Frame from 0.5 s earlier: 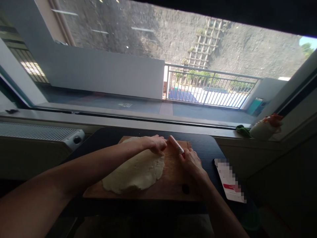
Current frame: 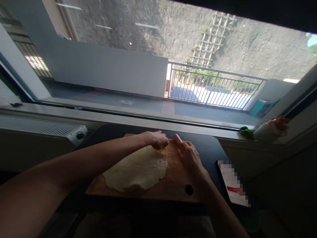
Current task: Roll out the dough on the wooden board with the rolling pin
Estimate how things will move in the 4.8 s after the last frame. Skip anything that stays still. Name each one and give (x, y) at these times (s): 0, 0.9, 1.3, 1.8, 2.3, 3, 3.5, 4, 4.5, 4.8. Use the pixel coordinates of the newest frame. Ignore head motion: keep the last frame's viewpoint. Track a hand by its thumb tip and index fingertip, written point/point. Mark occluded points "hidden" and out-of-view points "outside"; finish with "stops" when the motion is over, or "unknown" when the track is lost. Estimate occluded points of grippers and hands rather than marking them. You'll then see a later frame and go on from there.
flat round sheet of dough: (138, 167) (136, 167) (137, 168) (134, 165) (130, 164) (139, 159) (140, 158) (139, 159) (147, 164) (144, 163)
left hand: (160, 149)/(161, 151) (152, 143)/(158, 141) (151, 144)/(155, 141) (148, 139)/(151, 137) (139, 136)/(144, 138) (137, 139)/(131, 141) (134, 144)/(133, 142) (129, 141)/(128, 141) (130, 150)/(125, 153) (139, 141)/(133, 143)
right hand: (179, 151)/(177, 147) (158, 152)/(160, 155) (161, 152)/(162, 157) (157, 156)/(160, 159) (150, 161)/(151, 162) (164, 169)/(161, 168) (168, 157)/(172, 158) (160, 160)/(164, 151) unknown

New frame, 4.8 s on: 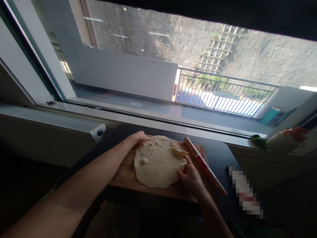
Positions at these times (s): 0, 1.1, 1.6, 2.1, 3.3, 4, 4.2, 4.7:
wooden rolling pin: (204, 165) (204, 165) (204, 165) (207, 164) hidden (207, 172) stops
left hand: (153, 141)/(148, 142) (172, 138)/(174, 136) (175, 149)/(177, 147) (175, 139)/(175, 140) (162, 135)/(166, 135) (160, 134)/(157, 136) (157, 139)/(153, 140) (151, 136)/(148, 137)

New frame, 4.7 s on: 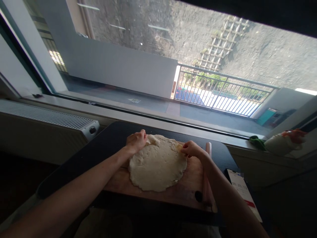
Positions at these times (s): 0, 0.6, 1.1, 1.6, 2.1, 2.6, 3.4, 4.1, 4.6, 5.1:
flat round sheet of dough: (158, 163) (155, 157) (158, 162) (155, 162) (158, 161) stops
wooden rolling pin: (210, 177) (217, 177) (202, 171) (194, 168) (205, 159) (200, 151) (198, 150) (196, 144) stops
left hand: (147, 136)/(144, 137) (189, 163)/(189, 155) (163, 163)/(165, 155) (163, 163)/(165, 155) stops
right hand: (182, 152)/(183, 153) (210, 159)/(211, 156) (186, 151)/(188, 150) (182, 150)/(185, 145) (186, 149)/(186, 149) (181, 139)/(182, 139) (180, 140)/(181, 137) (178, 136)/(180, 132) (178, 133)/(179, 130) (178, 132)/(180, 129)

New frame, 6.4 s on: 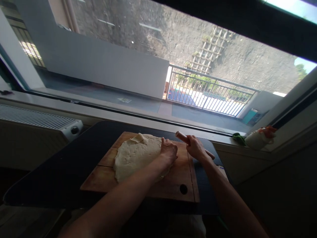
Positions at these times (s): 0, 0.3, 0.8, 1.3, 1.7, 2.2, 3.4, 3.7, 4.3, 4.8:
flat round sheet of dough: (142, 157) (142, 157) (145, 159) (144, 160) (144, 161) (148, 163) (147, 165) (147, 165) (148, 164) (145, 160)
wooden rolling pin: (195, 145) (197, 147) (187, 148) (187, 156) (192, 160) stops
left hand: (177, 152)/(173, 151) (176, 153)/(176, 153) (148, 163)/(152, 156) (148, 163)/(152, 156) (158, 150)/(161, 150) (175, 153)/(174, 153) (170, 150)/(171, 154) (171, 152)/(172, 155) (175, 153)/(175, 156) (175, 152)/(174, 154)
right hand: (189, 145)/(185, 138) (190, 147)/(186, 140) (172, 141)/(171, 137) (174, 145)/(173, 144) (183, 156)/(181, 152) (184, 154)/(184, 149) stops

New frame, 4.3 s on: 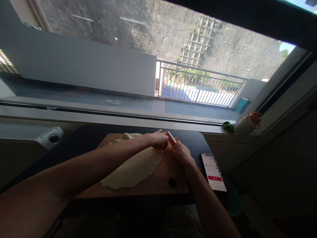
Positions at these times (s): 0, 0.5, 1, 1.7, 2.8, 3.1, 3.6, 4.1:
flat round sheet of dough: (134, 164) (131, 160) stops
wooden rolling pin: (182, 155) (181, 154) (179, 157) (172, 156) (175, 149) (175, 149) (174, 147) (174, 143)
left hand: (162, 149)/(162, 152) (161, 148)/(162, 150) (150, 149)/(155, 147) (121, 158)/(126, 150) stops
right hand: (171, 149)/(174, 144) (171, 148)/(174, 142) (170, 151)/(171, 150) (156, 148)/(162, 143) (161, 147)/(160, 145) (152, 133)/(155, 132) (151, 134)/(154, 130) (152, 130)/(156, 128)

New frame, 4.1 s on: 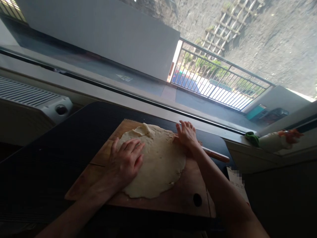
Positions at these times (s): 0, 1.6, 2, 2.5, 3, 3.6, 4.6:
wooden rolling pin: (201, 149) hidden (198, 162) (206, 167) (205, 164) (206, 175) (206, 166)

